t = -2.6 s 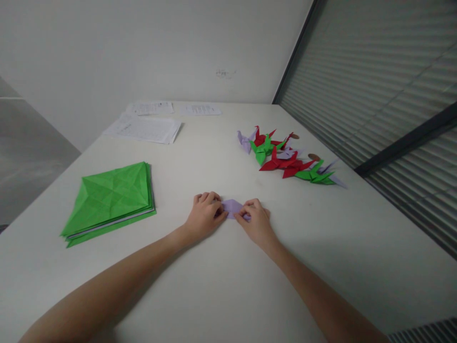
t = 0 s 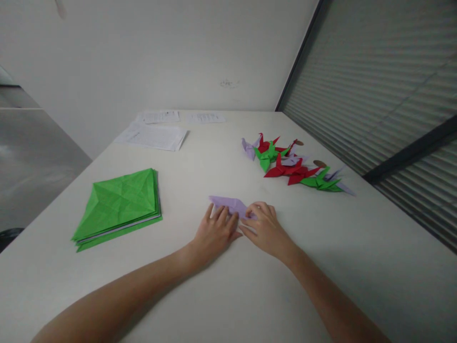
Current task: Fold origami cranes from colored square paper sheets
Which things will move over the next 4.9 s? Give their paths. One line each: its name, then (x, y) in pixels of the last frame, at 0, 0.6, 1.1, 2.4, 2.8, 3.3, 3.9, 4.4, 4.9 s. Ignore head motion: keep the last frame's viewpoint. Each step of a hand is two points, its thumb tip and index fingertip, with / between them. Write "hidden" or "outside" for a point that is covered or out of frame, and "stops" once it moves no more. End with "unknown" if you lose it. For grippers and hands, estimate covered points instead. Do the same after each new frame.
purple origami paper: (231, 207) (239, 216) stops
left hand: (239, 232)/(237, 215) (231, 228)/(236, 227) (235, 228)/(235, 226) (235, 221)/(233, 223) (234, 220)/(231, 223) (233, 219)/(232, 221) (231, 227)/(239, 225) (232, 229)/(236, 228) (232, 228)/(235, 227)
right hand: (242, 226)/(241, 227) (243, 232)/(236, 233) (238, 230)/(235, 228) (239, 217)/(241, 221) (239, 216)/(242, 221) (239, 215)/(244, 221) (239, 216)/(244, 221) (238, 217)/(244, 221) (246, 216)/(251, 219)

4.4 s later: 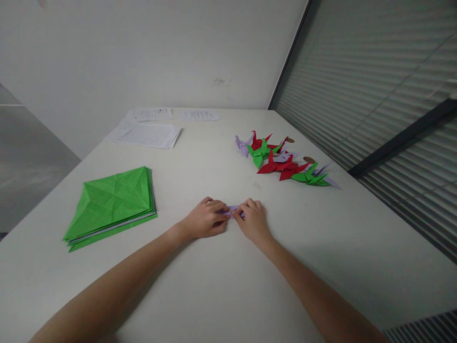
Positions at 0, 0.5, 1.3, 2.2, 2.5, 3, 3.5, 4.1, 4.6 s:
purple origami paper: (232, 211) (233, 211) (230, 212) (228, 212) (229, 212) (231, 211) (229, 211) (230, 214) (232, 198)
left hand: (226, 223)/(229, 222) (226, 222)/(229, 222) (221, 224)/(222, 224) (219, 221)/(218, 222) (223, 223)/(226, 218) (225, 216)/(232, 209) (228, 221)/(230, 214) (228, 221)/(228, 219) (227, 205)/(218, 206)
right hand: (232, 212)/(237, 216) (239, 211)/(244, 213) (230, 229)/(230, 223) (231, 228)/(230, 224) (232, 228)/(230, 224) (231, 229)/(230, 223) (232, 219)/(230, 218) (232, 220)/(232, 219) (238, 209)/(241, 209)

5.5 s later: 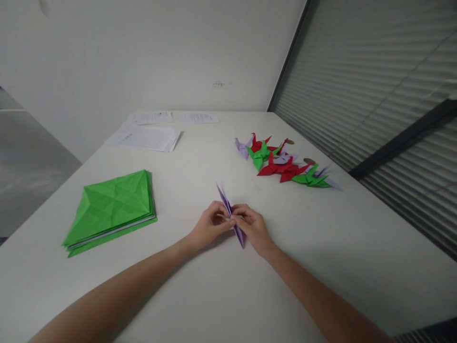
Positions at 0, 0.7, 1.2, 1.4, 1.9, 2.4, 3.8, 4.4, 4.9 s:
purple origami paper: (231, 215) (231, 212) (233, 214) (232, 218) (232, 216) (232, 215) (228, 223) (226, 236) (227, 238)
left hand: (236, 221)/(228, 218) (232, 214)/(232, 212) (230, 212)/(232, 211) (232, 215)/(230, 213) (232, 216)/(231, 217) (231, 215)/(230, 215) (233, 214)/(230, 214) (238, 228)/(233, 225) (239, 230)/(235, 226)
right hand: (233, 217)/(233, 218) (236, 212)/(236, 210) (237, 214)/(235, 215) (234, 216)/(232, 213) (234, 216)/(233, 215) (234, 216)/(234, 215) (231, 219)/(237, 206) (240, 210)/(243, 211) (242, 208)/(244, 206)

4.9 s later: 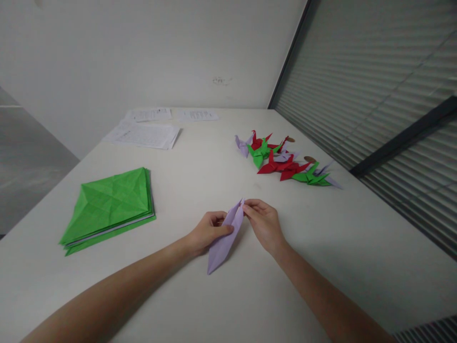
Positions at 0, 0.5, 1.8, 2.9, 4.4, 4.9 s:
purple origami paper: (226, 236) (226, 234) (221, 245) (228, 222) (232, 218) (232, 219)
left hand: (238, 229)/(234, 225) (238, 229)/(234, 225) (240, 221)/(234, 228) (231, 211)/(225, 211) (229, 217)/(231, 212) (231, 221)/(233, 218)
right hand: (242, 206)/(244, 205) (245, 204)/(250, 201) (237, 210)/(238, 214) (228, 218)/(234, 221) (237, 217)/(234, 213) (236, 217)/(237, 216)

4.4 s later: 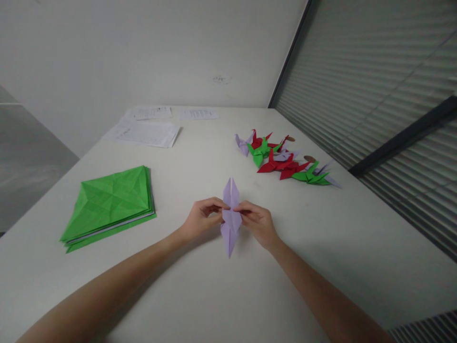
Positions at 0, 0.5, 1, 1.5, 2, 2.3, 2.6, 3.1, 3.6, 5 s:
purple origami paper: (231, 216) (231, 217) (231, 218) (230, 220) (230, 229) (228, 229) (229, 233) (235, 225) (224, 213) (230, 203)
left hand: (229, 215)/(230, 211) (231, 219)/(233, 216) (232, 211)/(228, 199) (232, 209)/(228, 212) (232, 211)/(227, 216) (230, 208)/(225, 218) (230, 208)/(226, 217) (228, 208)/(219, 204) (226, 204)/(215, 193) (232, 211)/(224, 195)
right hand: (237, 215)/(234, 211) (236, 215)/(237, 215) (234, 211)/(241, 207) (231, 212)/(238, 203) (229, 215)/(234, 221) (224, 222)/(228, 228) (222, 226)/(230, 232) (228, 219)/(241, 227) (231, 223)/(224, 215) (232, 212)/(239, 204)

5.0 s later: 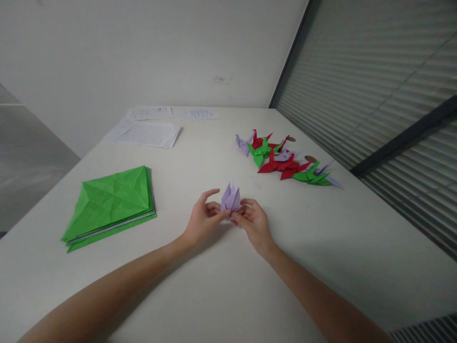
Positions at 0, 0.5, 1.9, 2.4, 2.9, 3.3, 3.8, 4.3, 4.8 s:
left hand: (232, 212)/(225, 196) (232, 211)/(229, 203) (233, 217)/(231, 215) (231, 217)/(229, 216) (232, 214)/(226, 213) (232, 214)/(224, 213) (232, 214)/(224, 213) (231, 213)/(223, 206) (231, 212)/(221, 219)
right hand: (232, 213)/(239, 205) (231, 213)/(233, 200) (237, 210)/(241, 209) (232, 216)/(233, 215) (233, 213)/(233, 214) (233, 212)/(232, 207) (233, 212)/(230, 213) (231, 214)/(236, 208) (232, 214)/(235, 204)

